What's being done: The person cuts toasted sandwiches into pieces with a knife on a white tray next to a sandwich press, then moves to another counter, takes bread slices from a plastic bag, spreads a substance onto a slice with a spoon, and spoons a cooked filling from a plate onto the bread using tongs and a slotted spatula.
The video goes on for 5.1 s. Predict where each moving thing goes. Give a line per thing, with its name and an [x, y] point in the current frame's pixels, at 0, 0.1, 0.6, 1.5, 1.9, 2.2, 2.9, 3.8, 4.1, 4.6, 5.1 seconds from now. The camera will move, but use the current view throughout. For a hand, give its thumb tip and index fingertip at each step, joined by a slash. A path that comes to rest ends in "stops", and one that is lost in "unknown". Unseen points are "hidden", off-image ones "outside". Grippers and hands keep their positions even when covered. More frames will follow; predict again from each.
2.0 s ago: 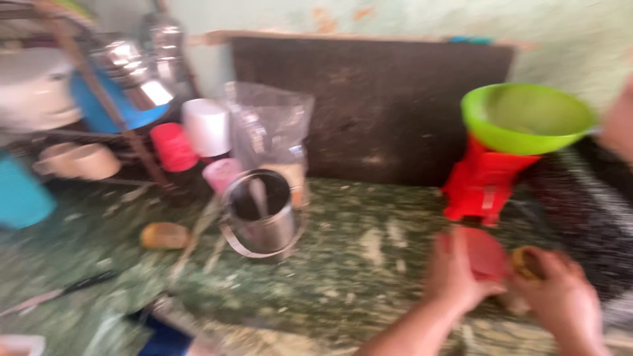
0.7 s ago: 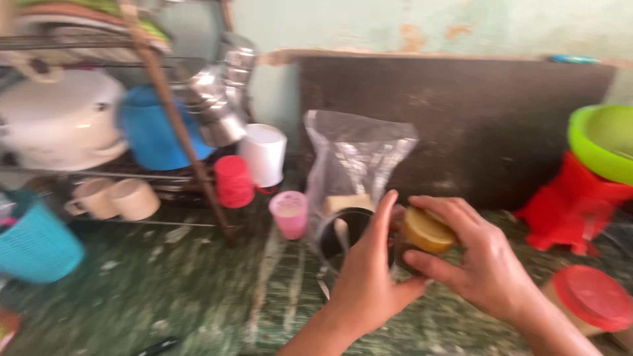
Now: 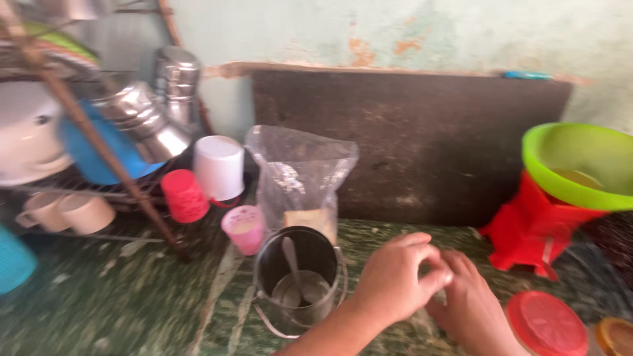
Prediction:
small jar with yellow lid: [423, 302] [430, 305] [464, 322] stops
clear plastic bread bag: [300, 186] [300, 186] [300, 186] [300, 186] [298, 189] [316, 195] [384, 190] [355, 194] [355, 194] [355, 194] [387, 209]
left hand: [445, 278]/[432, 254] [418, 251]/[415, 238] [416, 237]/[410, 215] [388, 216]/[382, 184] [269, 225]/[226, 187] [328, 200]/[315, 179] [391, 180]/[389, 170] [283, 273]/[271, 282] [281, 271]/[273, 285] [280, 268]/[272, 278] [276, 267]/[268, 280]
right hand: [430, 301]/[428, 262] [413, 257]/[407, 236] [408, 252]/[407, 227] [427, 204]/[433, 164] [321, 196]/[320, 190] [335, 179]/[328, 173] [376, 202]/[382, 196] [331, 207]/[331, 195] [330, 218]/[327, 209] [410, 121]/[398, 115] [378, 237]/[359, 225]

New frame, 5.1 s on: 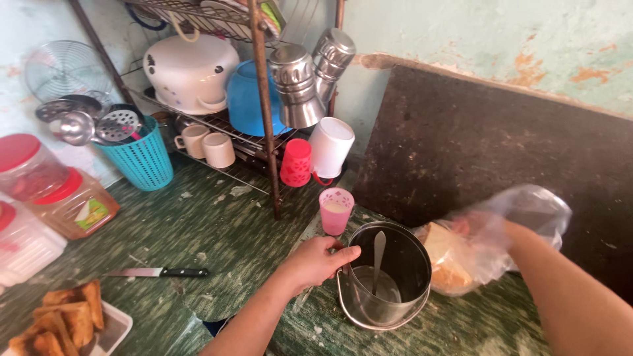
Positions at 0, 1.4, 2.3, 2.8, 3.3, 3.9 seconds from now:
clear plastic bread bag: [490, 237] [471, 191] stops
steel pail with handle: [387, 274] [381, 293] stops
metal spoon: [378, 260] [378, 260] hidden hidden [439, 283] [450, 233]
slice of white bread: hidden [330, 232] [295, 238] [404, 245] [385, 213] [391, 228]
left hand: [359, 252]/[345, 261] [313, 219]/[325, 209] [269, 233]/[285, 222] [365, 226]/[391, 221] [352, 202]/[371, 194] [353, 205]/[377, 202]
right hand: [464, 264]/[444, 244] [375, 219]/[378, 204] [402, 271]/[405, 272] [427, 324]/[433, 325] [481, 309]/[476, 304] [471, 251]/[479, 241]

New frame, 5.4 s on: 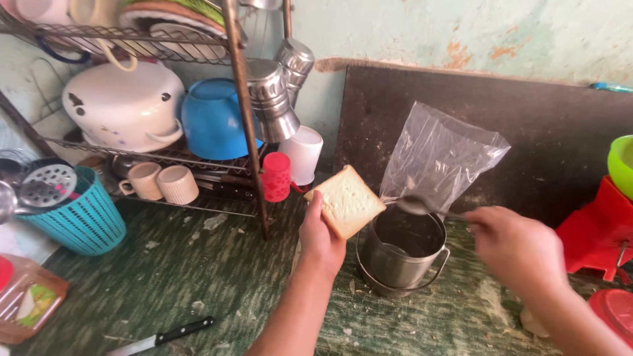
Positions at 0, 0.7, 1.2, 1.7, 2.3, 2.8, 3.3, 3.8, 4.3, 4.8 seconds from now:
metal spoon: [435, 211] hidden hidden hidden hidden [432, 238] [454, 238] [440, 246] [411, 224] [406, 239]
slice of white bread: [346, 202] [437, 203] [456, 226] [445, 234] [451, 208] [388, 185] [400, 186] [390, 204] [372, 217] [341, 204]
slice of white bread: hidden hidden hidden hidden hidden hidden hidden hidden [369, 222] [339, 210]
left hand: [312, 194]/[325, 187] [407, 183]/[418, 178] [417, 202]/[437, 198] [417, 207]/[430, 208] [420, 186]/[432, 189] [357, 176]/[372, 179] [375, 174]/[380, 179] [360, 196]/[377, 200] [343, 217]/[359, 215] [311, 204]/[329, 199]
right hand: [479, 228]/[470, 217] [448, 314]/[436, 294] [459, 313]/[446, 289] [452, 292]/[447, 277] [439, 271]/[437, 266] [472, 248]/[462, 245] [496, 238]/[488, 237] [481, 245]/[466, 232] [425, 209]/[409, 210] [437, 212]/[434, 220]

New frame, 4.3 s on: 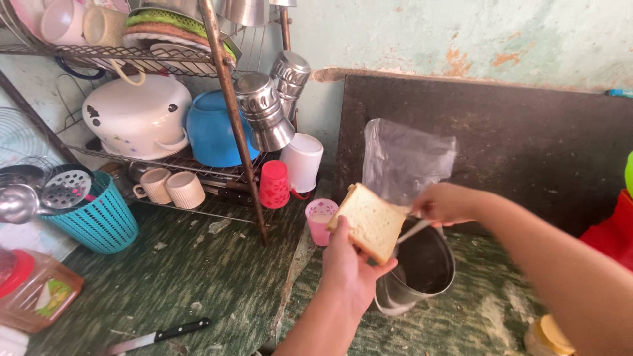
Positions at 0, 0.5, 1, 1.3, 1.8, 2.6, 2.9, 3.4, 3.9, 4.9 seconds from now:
metal spoon: [413, 230] [405, 245] [429, 216] hidden hidden [431, 246] [407, 263] [426, 252] hidden hidden
slice of white bread: [369, 222] [338, 207] [381, 227] [373, 226] [383, 231] [369, 210] [352, 215] [369, 228] [422, 238] [424, 194]
slice of white bread: [366, 226] [335, 213] [379, 232] [372, 232] [379, 237] [366, 215] hidden hidden hidden [421, 195]
left hand: [339, 220]/[357, 219] [307, 206]/[327, 202] [351, 209]/[366, 212] [344, 215]/[358, 217] [324, 210]/[368, 214] [321, 199]/[350, 191] [296, 206]/[336, 194] [321, 210]/[350, 206] [377, 202]/[404, 215] [359, 196]/[381, 207]
right hand: [427, 216]/[412, 216] [437, 220]/[434, 228] [516, 242]/[480, 216] [499, 298]/[465, 275] [462, 291]/[435, 252] [507, 277]/[488, 263] [451, 268]/[439, 265] [423, 262]/[423, 253] [435, 218]/[424, 222] [430, 198]/[443, 172]

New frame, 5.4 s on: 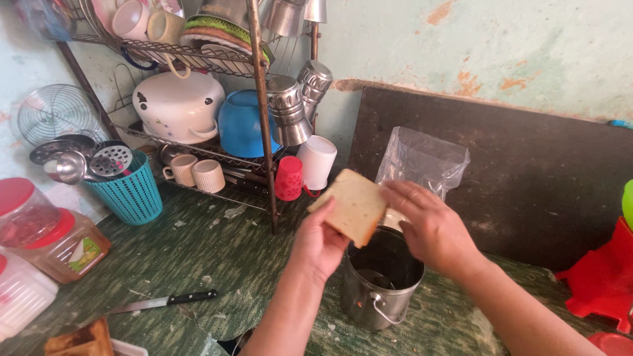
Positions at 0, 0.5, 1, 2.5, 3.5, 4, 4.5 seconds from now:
metal spoon: hidden hidden [439, 202] [418, 268] [396, 263] [425, 270] hidden
slice of white bread: [352, 212] [315, 215] [320, 224] [364, 233] [355, 239] [332, 231] [341, 241]
slice of white bread: [351, 206] [313, 209] [318, 218] [362, 225] [354, 233] [333, 227] [339, 237]
left hand: [331, 200]/[336, 193] [292, 206]/[300, 200] [306, 207]/[316, 200] [322, 208]/[345, 203] [373, 239]/[344, 210] [343, 221]/[318, 207] [324, 227]/[328, 214]
right hand: [402, 223]/[383, 189] [388, 289]/[381, 271] [448, 183]/[440, 195] [435, 298]/[430, 278] [406, 282]/[395, 268] [436, 286]/[424, 278] [408, 258]/[411, 249]

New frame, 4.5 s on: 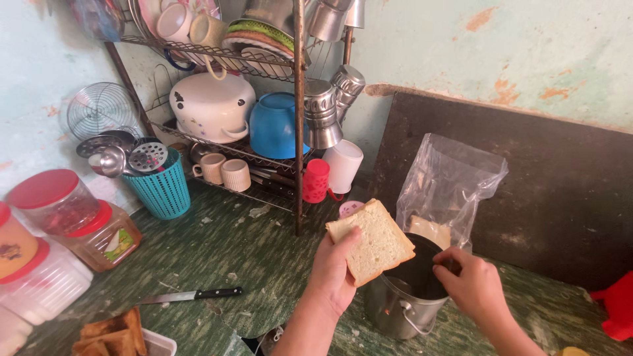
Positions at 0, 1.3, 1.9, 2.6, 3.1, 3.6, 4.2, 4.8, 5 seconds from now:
slice of white bread: [372, 245] [371, 244] [387, 261] [346, 278] [189, 354] outside [271, 308] [417, 327] [470, 349]
slice of white bread: [371, 241] [376, 241] [384, 230] [337, 207] [173, 281] outside outside hidden hidden
left hand: [356, 230]/[358, 217] [341, 221]/[363, 219] [337, 220]/[375, 224] [309, 244]/[343, 253] outside/[167, 334] outside [242, 296]/[262, 290] [401, 314]/[411, 304] [458, 334]/[460, 323]
right hand: [437, 267]/[440, 258] [366, 298]/[379, 232] [430, 234]/[420, 213] [400, 215]/[397, 201] [233, 259]/[228, 250] [188, 330]/[190, 317] [305, 296]/[301, 289] [495, 335]/[472, 328] outside

